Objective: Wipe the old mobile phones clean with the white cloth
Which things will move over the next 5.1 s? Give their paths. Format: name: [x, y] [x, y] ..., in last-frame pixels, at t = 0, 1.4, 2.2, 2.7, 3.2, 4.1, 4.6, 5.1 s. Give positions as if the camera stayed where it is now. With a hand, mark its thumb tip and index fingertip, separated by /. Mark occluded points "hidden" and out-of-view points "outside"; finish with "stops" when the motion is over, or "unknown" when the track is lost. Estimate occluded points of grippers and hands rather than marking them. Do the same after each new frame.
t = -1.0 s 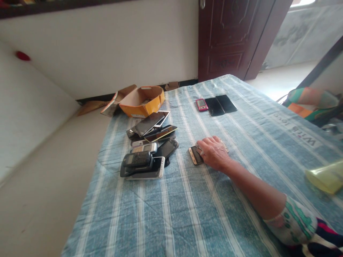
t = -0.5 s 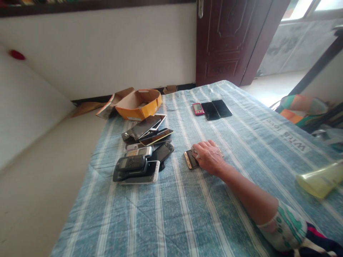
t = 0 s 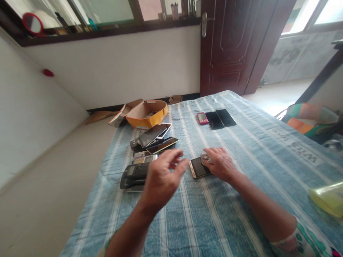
gold smartphone with black screen: [204, 166] [207, 151] [207, 152] [207, 152] [207, 153] [207, 155] [209, 157] [209, 159]
white cloth: [206, 156] [222, 145] [221, 144] [218, 144] [218, 144] [217, 145] [219, 145] [208, 148]
right hand: [205, 160]/[204, 154] [223, 140]/[223, 139] [223, 139]/[222, 138] [215, 143]/[217, 142] [218, 144]/[215, 145] [215, 144]/[215, 146] [216, 147]/[217, 147] unknown

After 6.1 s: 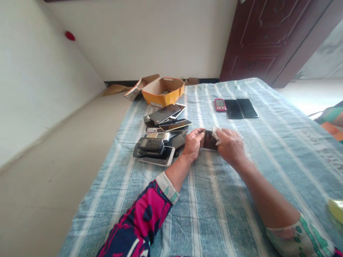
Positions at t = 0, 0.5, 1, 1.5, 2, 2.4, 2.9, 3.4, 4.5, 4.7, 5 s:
white cloth: [217, 136] [233, 137] [220, 138] [223, 142] [215, 141] [221, 141] [224, 139] [219, 141] [215, 137] [218, 139] [219, 139]
right hand: [221, 139]/[214, 134] [237, 140]/[230, 133] [224, 143]/[219, 135] [222, 153]/[220, 141] [209, 152]/[204, 139] [219, 150]/[218, 137] [223, 146]/[223, 133] [218, 149]/[218, 136] [206, 148]/[205, 134] [215, 146]/[214, 135] [216, 144]/[218, 133]

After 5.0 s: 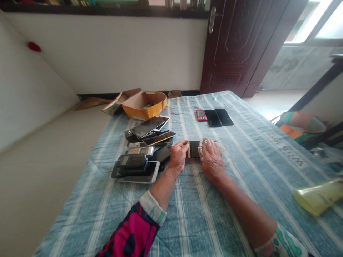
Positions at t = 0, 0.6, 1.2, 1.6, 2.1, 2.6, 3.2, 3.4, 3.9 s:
white cloth: [204, 149] [203, 147] [201, 146] [209, 144] [213, 143] [202, 141] [216, 141] [216, 140] [219, 140]
right hand: [202, 154]/[202, 143] [194, 155]/[194, 144] [200, 150]/[200, 141] [211, 148]/[208, 140] [216, 144]/[209, 140] [205, 143]/[200, 140] [217, 143]/[213, 136] [214, 143]/[214, 135] [217, 141]/[215, 135]

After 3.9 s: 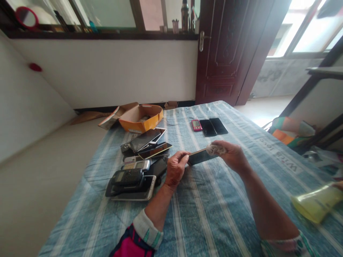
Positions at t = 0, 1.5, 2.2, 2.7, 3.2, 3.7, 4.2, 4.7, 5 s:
gold smartphone with black screen: [202, 156] [191, 152] [188, 152] [189, 151] [187, 151] [187, 151] [193, 152] [200, 155] [199, 157]
white cloth: [215, 150] [197, 145] [192, 144] [198, 141] [196, 144] [199, 150] [205, 150] [206, 151] [204, 153]
left hand: [188, 156]/[190, 155] [188, 152]/[189, 147] [183, 147]/[184, 146] [183, 148]/[185, 147] [180, 146]/[182, 146] [178, 146]/[180, 145] [182, 148]/[183, 147] [189, 153]/[192, 152] [190, 153]/[192, 154]
right hand: [214, 151]/[211, 145] [199, 146]/[193, 142] [192, 147]/[189, 140] [197, 143]/[195, 137] [195, 147]/[192, 142] [195, 153]/[192, 147] [202, 151]/[198, 150] [214, 151]/[207, 154] [213, 151]/[206, 155]

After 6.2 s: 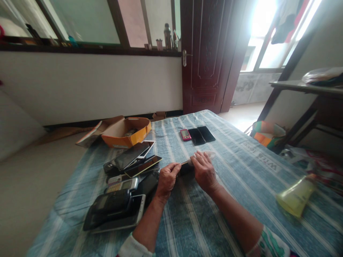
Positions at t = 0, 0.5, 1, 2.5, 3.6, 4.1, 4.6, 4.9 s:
white cloth: [193, 159] [201, 158] [206, 161] [206, 161] [203, 162] [194, 166] [195, 164] [195, 163]
right hand: [195, 164]/[188, 159] [203, 159]/[197, 154] [207, 159]/[203, 156] [208, 157]/[205, 159] [204, 159]/[203, 161] [196, 168]/[195, 171] [197, 166]/[197, 168] [198, 165]/[199, 165]

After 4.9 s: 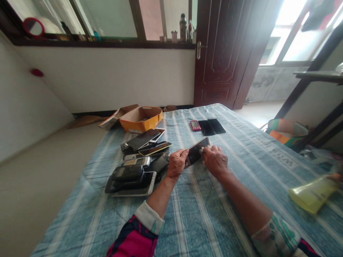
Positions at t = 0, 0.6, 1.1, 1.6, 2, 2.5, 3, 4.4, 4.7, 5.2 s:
gold smartphone with black screen: [197, 151] [197, 152] [198, 151] [198, 150] [197, 150] [193, 149] [195, 150] [203, 155] stops
white cloth: [203, 151] [203, 151] [197, 155] [192, 159] [191, 159] [205, 150] [214, 142] [191, 158] [203, 149] hidden
left hand: [188, 150]/[191, 154] [188, 151]/[191, 153] [189, 150]/[191, 153] [188, 151]/[191, 153] [187, 150]/[189, 153] [184, 148]/[185, 151] [187, 151]/[189, 153] [195, 166]/[190, 152] [196, 169]/[190, 151] [193, 167]/[189, 149]
right hand: [205, 152]/[206, 153] [206, 152]/[206, 154] [202, 155]/[201, 157] [197, 159]/[195, 161] [196, 160]/[195, 163] [210, 151]/[207, 153] [217, 143]/[213, 139] [193, 161]/[191, 164] [204, 151]/[201, 153] unknown

